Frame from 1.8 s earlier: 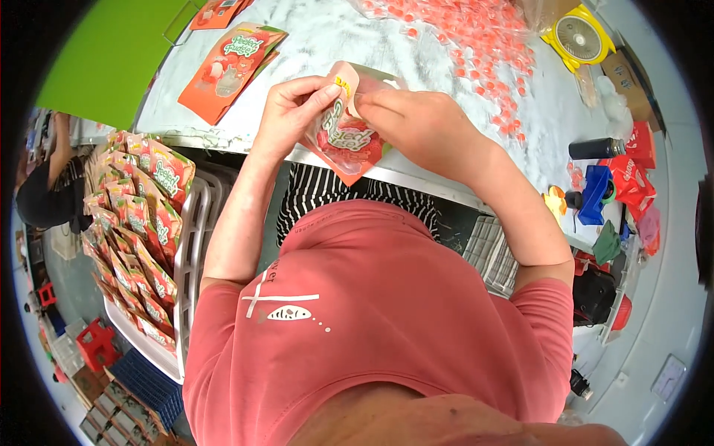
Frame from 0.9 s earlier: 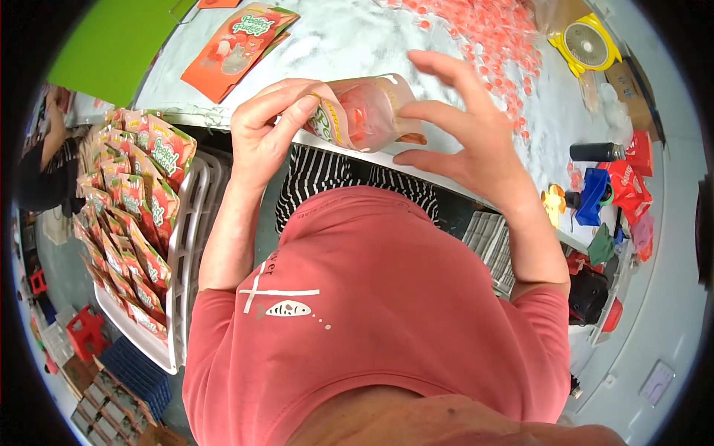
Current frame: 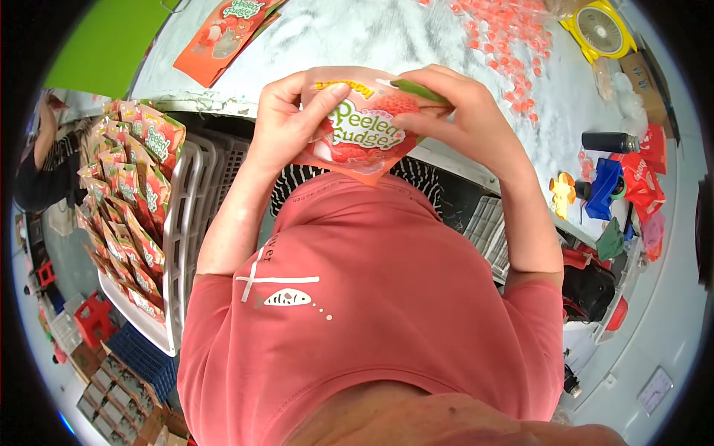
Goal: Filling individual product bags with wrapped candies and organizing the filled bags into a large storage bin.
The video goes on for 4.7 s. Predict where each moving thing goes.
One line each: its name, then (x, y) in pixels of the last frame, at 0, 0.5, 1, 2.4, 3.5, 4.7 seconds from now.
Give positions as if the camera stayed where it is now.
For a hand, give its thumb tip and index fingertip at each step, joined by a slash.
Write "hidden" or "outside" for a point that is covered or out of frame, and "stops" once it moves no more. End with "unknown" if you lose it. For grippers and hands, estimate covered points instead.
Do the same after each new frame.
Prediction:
red Peeled Fudge pouch: (363, 125) (373, 111) (365, 113) (335, 104) (297, 104) (132, 334)
left hand: (344, 88)/(347, 89) (331, 108)/(338, 104) (321, 103)/(324, 101) (284, 65)/(295, 61) (238, 116)/(253, 116) (106, 336)/(110, 336)
right hand: (405, 106)/(404, 85) (398, 92)/(404, 92) (386, 81)/(382, 77) (391, 72)/(379, 71) (343, 124)/(340, 123) (325, 149)/(321, 153)

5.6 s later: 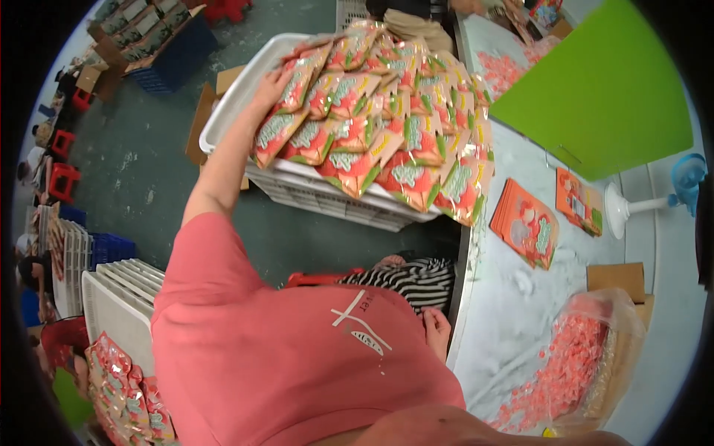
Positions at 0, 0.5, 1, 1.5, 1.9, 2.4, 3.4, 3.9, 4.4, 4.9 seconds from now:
red Peeled Fudge pouch: (298, 80) (302, 83) (302, 84) (308, 78) (298, 91) (288, 102) (288, 102) (288, 102) hidden hidden
left hand: (292, 77)/(289, 68) (291, 78)/(283, 73) (284, 81)/(283, 82) (290, 80)/(284, 82) (276, 70)/(271, 72) (310, 67)/(303, 51) (320, 57)/(322, 46) (326, 56)/(326, 45) (337, 41)/(347, 45) (333, 12)/(329, 1)
right hand: (427, 313)/(422, 310) (421, 302)/(417, 298) (424, 302)/(419, 299) (420, 302)/(416, 298) (452, 251)/(445, 245) (417, 65)/(415, 70) (382, 51)/(383, 63) (400, 91)/(403, 73) (497, 255)/(493, 248) (522, 259)/(532, 241)

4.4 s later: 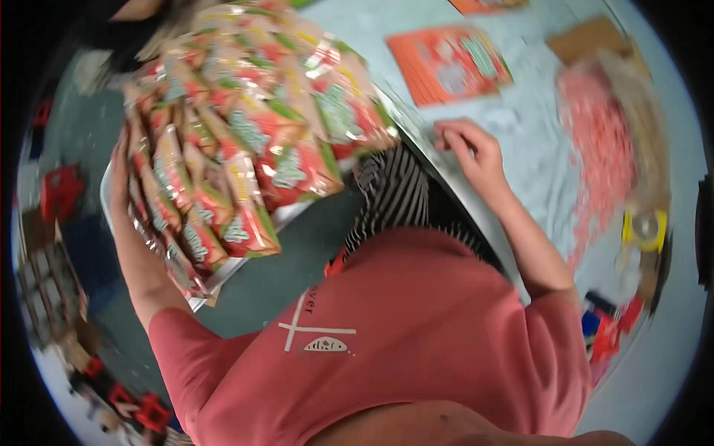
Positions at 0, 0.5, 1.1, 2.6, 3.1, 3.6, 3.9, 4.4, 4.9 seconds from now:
red Peeled Fudge pouch: (452, 64) (452, 78) (464, 168) (497, 222) (509, 212) (521, 225) (520, 227) (514, 229) (512, 237)
left hand: (132, 132)/(142, 118) (102, 124)/(91, 121) (447, 161)/(453, 152) (503, 229)/(498, 227) (513, 241)/(509, 237) (516, 254)/(511, 251) (519, 258)/(514, 255) (525, 271)/(523, 264) (518, 282)/(520, 278)
right hand: (449, 133)/(441, 129) (475, 101)/(469, 78) (480, 201)/(478, 187) (518, 230)/(520, 231) (505, 242)/(499, 235) (528, 256)/(519, 242) (521, 252)/(525, 232) (523, 239)/(512, 232) (523, 251)/(512, 239)

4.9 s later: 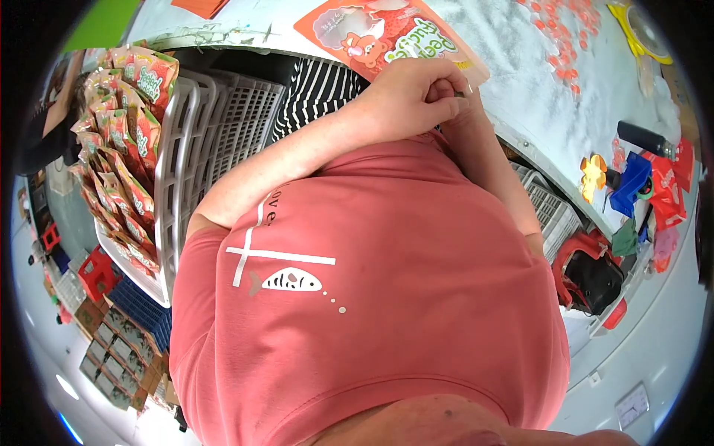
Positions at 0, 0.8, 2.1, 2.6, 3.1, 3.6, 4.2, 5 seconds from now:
red Peeled Fudge pouch: (388, 42) (388, 77) (340, 54) (320, 47) (314, 59) (311, 60) (306, 66) (294, 78)
left hand: (456, 102)/(458, 94) (409, 101)/(432, 42) (322, 36)/(325, 15) (296, 54)/(304, 39) (281, 52)/(290, 37) (281, 61)/(289, 48) (277, 72)/(285, 57) (265, 88)/(271, 74)
right hand: (443, 57)/(418, 50) (387, 98)/(368, 72) (523, 44)/(541, 31) (553, 75)/(562, 66) (516, 52)/(529, 39) outside outside outside

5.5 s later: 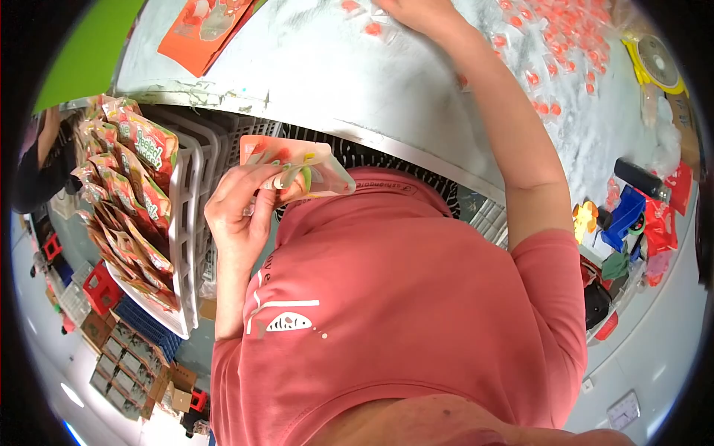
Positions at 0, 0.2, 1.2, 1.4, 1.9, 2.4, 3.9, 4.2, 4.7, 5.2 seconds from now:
red Peeled Fudge pouch: (296, 169) (298, 170) (310, 172) (316, 167) (320, 172) (331, 168) (325, 167) (326, 167) (319, 168) (309, 167)
small bunch of wrapped red candies: (366, 13) (369, 13) outside outside outside outside outside outside outside outside
small bunch of wrapped red candies: hidden hidden hidden (486, 63) (452, 66) (452, 66) (452, 66) (458, 72) (356, 57) (320, 34)
right hand: outside (390, 6)/outside (423, 89)/(412, 72) (477, 80)/(480, 57) (500, 70)/(503, 53) (521, 82)/(518, 64) (483, 82)/(490, 62) (440, 90)/(465, 46) (324, 80)/(320, 46) (302, 17)/outside

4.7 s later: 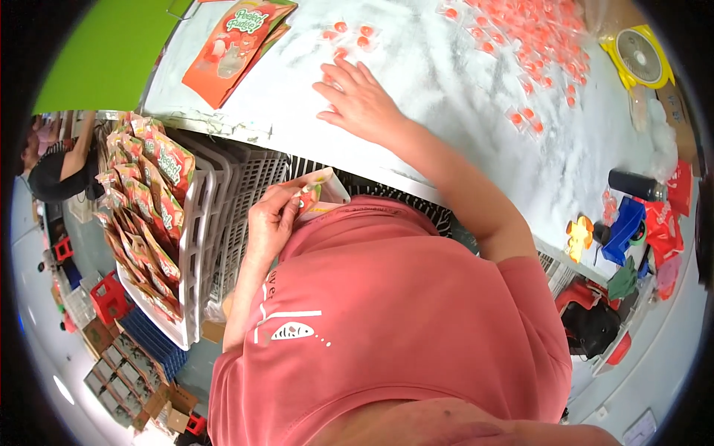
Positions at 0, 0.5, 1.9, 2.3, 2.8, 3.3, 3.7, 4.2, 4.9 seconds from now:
red Peeled Fudge pouch: (316, 194) (308, 193) (312, 193) (318, 194) (315, 196) (317, 194) (316, 194) (323, 191) (287, 211)
small bunch of wrapped red candies: (348, 38) (328, 43) stops
small bunch of wrapped red candies: (346, 95) (317, 74) stops
small bunch of wrapped red candies: hidden hidden (448, 46) (448, 76) (448, 76) (448, 76) (423, 88) (421, 96) (393, 83)
right hand: (322, 116)/(318, 86) (303, 60)/(309, 31) (447, 52)/(444, 33) (504, 87)/(499, 74) (474, 79)/(466, 60) (476, 78)/(472, 60) (399, 92)/(404, 68) (432, 102)/(434, 79) (408, 91)/(403, 68)

